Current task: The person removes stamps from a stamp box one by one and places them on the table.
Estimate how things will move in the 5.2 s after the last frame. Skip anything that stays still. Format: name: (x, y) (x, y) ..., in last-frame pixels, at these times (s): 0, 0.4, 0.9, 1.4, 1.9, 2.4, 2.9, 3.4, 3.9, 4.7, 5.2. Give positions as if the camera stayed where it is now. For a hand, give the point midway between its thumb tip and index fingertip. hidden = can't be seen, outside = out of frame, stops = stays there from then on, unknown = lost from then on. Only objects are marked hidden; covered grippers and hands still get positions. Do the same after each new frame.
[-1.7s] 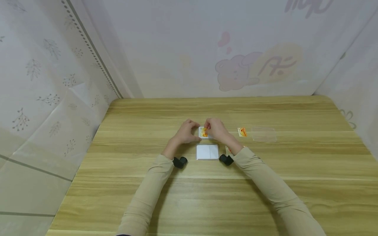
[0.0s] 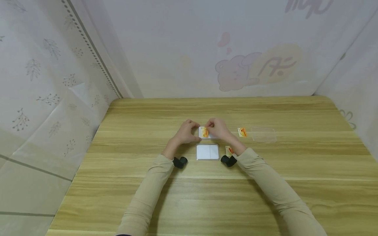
yellow and orange stamp: (204, 132) (205, 131) (208, 132) (211, 132) (218, 130) (224, 129) (228, 132) stops
left hand: (196, 134) (196, 133) (196, 134) (196, 133) (196, 133) (196, 133) (196, 133) (196, 133) (196, 133) (202, 126) (221, 123)
right hand: (202, 129) (203, 127) (204, 128) (208, 127) (215, 126) (222, 126) (226, 127) (227, 130) (227, 131) (233, 124) (244, 123)

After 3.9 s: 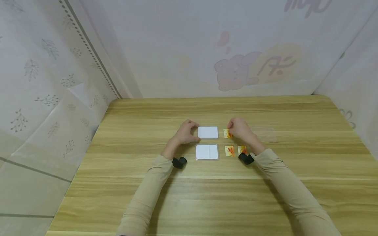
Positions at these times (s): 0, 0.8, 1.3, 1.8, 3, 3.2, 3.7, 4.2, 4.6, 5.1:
left hand: (195, 133) (202, 126) (220, 123) (234, 124) (255, 131) (255, 132) (253, 134) (253, 135) (253, 134) (254, 132)
right hand: (226, 130) (232, 123) (243, 123) (252, 125) (265, 132) (265, 132) (266, 134) stops

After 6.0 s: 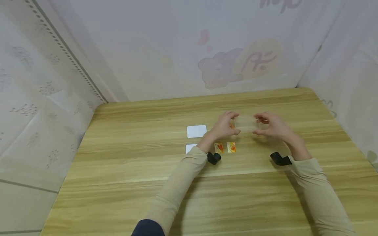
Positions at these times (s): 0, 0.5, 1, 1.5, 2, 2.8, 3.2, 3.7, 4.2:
clear plastic box lid: (246, 124) (239, 123) (231, 123) (223, 123) (216, 124) (203, 125) (199, 127) (196, 130) hidden
left hand: (236, 122) (229, 123) (221, 122) (213, 122) (205, 123) (192, 125) (187, 127) (184, 131) unknown
right hand: (251, 125) (244, 124) (237, 123) (228, 123) (220, 124) (207, 125) (202, 126) (198, 131) unknown

